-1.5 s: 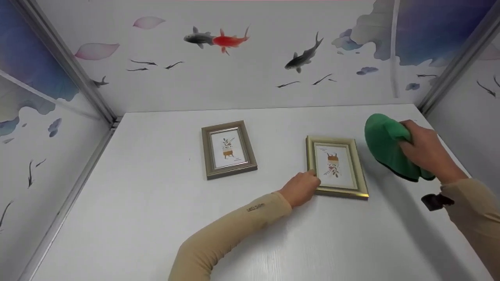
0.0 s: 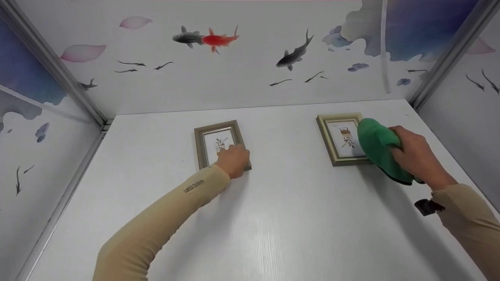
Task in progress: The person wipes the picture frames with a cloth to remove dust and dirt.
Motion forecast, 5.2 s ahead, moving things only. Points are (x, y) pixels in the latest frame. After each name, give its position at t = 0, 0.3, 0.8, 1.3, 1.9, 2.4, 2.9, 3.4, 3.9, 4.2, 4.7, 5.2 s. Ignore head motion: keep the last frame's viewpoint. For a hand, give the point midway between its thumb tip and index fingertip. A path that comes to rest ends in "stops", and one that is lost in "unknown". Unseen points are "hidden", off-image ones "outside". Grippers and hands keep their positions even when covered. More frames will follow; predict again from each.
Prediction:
green cloth with black trim: (384, 150) (380, 151) (379, 151) (373, 144) (335, 132) (303, 125) (294, 140) (255, 147) (291, 141) (298, 145) (261, 156) (278, 155)
gray-brown picture frame: (222, 147) (222, 148) (224, 148) (242, 155) (271, 171) (283, 178) stops
left hand: (248, 163) (218, 170) (223, 177) (241, 183) (267, 201) (276, 209) (267, 203) (264, 205) (264, 204) (263, 205) stops
right hand: (391, 139) (387, 140) (386, 140) (380, 133) (344, 122) (306, 129) (289, 149) (255, 153) (287, 148) (292, 151) (259, 165) (280, 167)

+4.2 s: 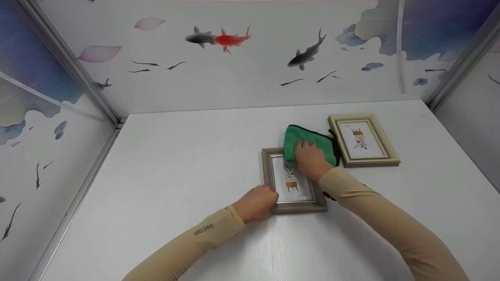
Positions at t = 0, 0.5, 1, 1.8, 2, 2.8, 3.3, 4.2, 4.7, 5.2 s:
green cloth with black trim: (309, 146) (272, 156) (288, 156) (312, 149) (317, 163) (315, 173) (307, 155) (318, 179) (310, 155) (292, 158)
right hand: (302, 152) (269, 165) (290, 167) (313, 156) (319, 175) (317, 184) (314, 164) (325, 189) (305, 168) (284, 171)

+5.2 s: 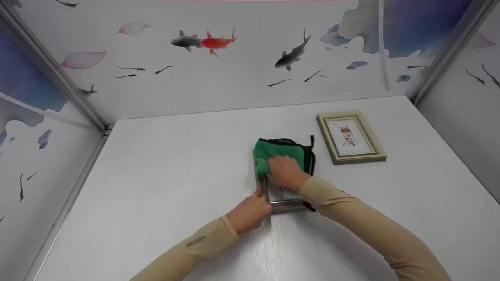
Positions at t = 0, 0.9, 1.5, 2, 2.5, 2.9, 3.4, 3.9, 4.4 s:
green cloth with black trim: (283, 158) (295, 164) (286, 170) (282, 178) (309, 186) (289, 188) (288, 189) (312, 187) (299, 197)
left hand: (268, 207) (268, 210) (268, 211) (266, 212) (268, 207) (265, 203) (260, 154) (265, 155) (268, 155)
right hand: (275, 171) (298, 175) (284, 187) (284, 192) (305, 200) (288, 201) (293, 202) (310, 198) (295, 209)

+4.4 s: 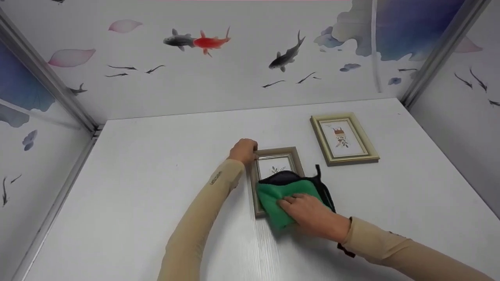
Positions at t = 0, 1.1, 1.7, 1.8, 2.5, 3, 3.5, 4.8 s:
green cloth with black trim: (293, 199) (330, 216) (297, 225) (286, 226) (277, 204) (272, 173) (278, 205) (265, 202)
right hand: (289, 211) (319, 229) (289, 233) (282, 236) (273, 210) (266, 183) (277, 215) (256, 214)

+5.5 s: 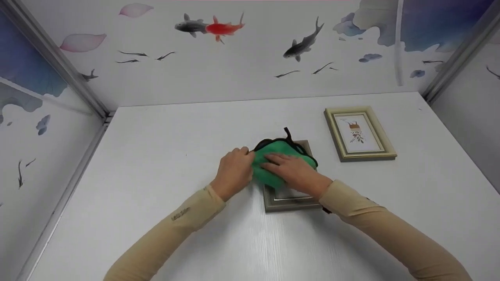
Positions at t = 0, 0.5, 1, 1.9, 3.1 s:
green cloth with black trim: (281, 162) (275, 170) (272, 151) (272, 148) (275, 136)
left hand: (257, 163) (273, 208) (277, 206) (275, 209) (276, 203)
right hand: (275, 173) (273, 179) (270, 158) (269, 158) (275, 139)

